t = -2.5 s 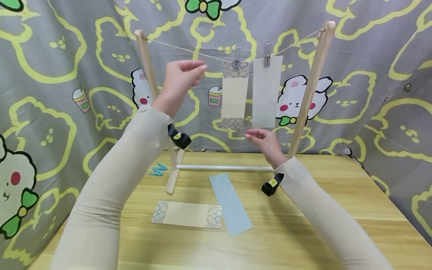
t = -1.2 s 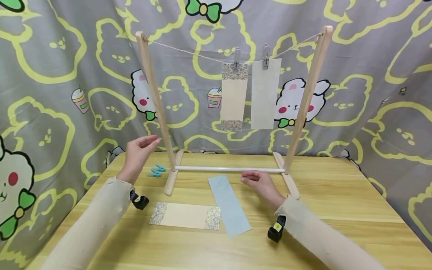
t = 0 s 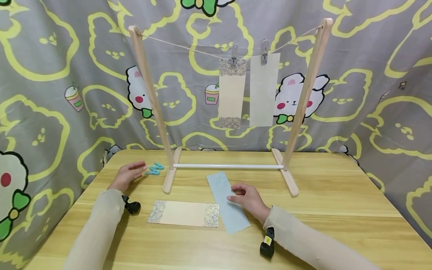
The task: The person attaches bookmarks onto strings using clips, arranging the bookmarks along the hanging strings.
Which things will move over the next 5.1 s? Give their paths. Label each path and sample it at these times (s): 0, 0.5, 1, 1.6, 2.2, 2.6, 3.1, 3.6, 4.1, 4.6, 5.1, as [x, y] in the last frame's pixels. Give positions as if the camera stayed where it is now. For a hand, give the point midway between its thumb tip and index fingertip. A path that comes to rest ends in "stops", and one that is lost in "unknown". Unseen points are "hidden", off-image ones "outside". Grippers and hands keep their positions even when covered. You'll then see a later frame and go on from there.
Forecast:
light blue bookmark: [227, 202] [228, 202] [228, 200] [223, 199] [228, 197] [228, 196] [228, 190] [228, 182] [223, 172] [217, 155] [213, 140]
turquoise clip: [153, 173] [153, 173] [153, 173] [154, 172] [154, 173] [146, 169] [147, 158] [155, 145] [161, 134] [170, 118] [176, 106]
left hand: [144, 164] [148, 169] [149, 170] [149, 172] [147, 168] [142, 159] [146, 146] [156, 133] [163, 120] [171, 105] [178, 90]
right hand: [229, 194] [227, 198] [227, 199] [233, 199] [238, 197] [239, 196] [240, 191] [241, 185] [238, 176] [230, 163] [227, 149]

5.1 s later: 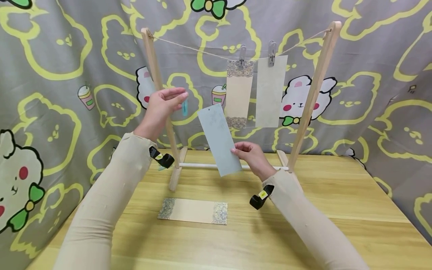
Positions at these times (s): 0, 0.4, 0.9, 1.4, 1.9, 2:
light blue bookmark: [219, 140] [216, 128] [215, 116] [213, 103] [213, 95] [214, 94]
turquoise clip: [185, 106] [190, 92] [196, 65] [201, 49] [209, 39] [210, 40]
left hand: [186, 91] [192, 75] [197, 44] [202, 26] [209, 17] [211, 17]
right hand: [232, 149] [229, 139] [227, 127] [224, 118] [223, 110] [224, 109]

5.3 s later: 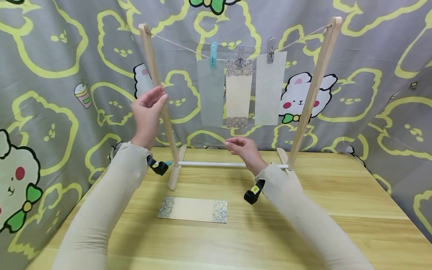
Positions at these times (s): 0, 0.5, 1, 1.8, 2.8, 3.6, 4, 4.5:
turquoise clip: [169, 163] [169, 163] [169, 163] [169, 163] [166, 164] [159, 163] [159, 154] [154, 140]
cream bookmark with patterned ends: [192, 209] [192, 209] [192, 209] [192, 209] [192, 209] [194, 208] [196, 210] [202, 197]
left hand: [163, 90] [152, 125] [155, 147] [156, 161] [159, 164] [154, 156] [156, 146] [152, 131]
right hand: [225, 142] [222, 167] [218, 190] [207, 204] [205, 212] [206, 212] [210, 205] [216, 193]

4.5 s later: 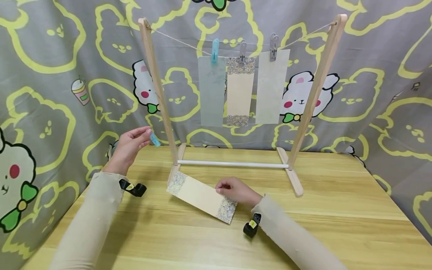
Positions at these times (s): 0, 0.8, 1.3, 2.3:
turquoise clip: [154, 139] [168, 108] [178, 88] [179, 37]
cream bookmark with patterned ends: [202, 197] [207, 144] [202, 124] [195, 88]
left hand: [151, 129] [168, 97] [178, 75] [178, 16]
right hand: [216, 193] [222, 153] [216, 136] [208, 104]

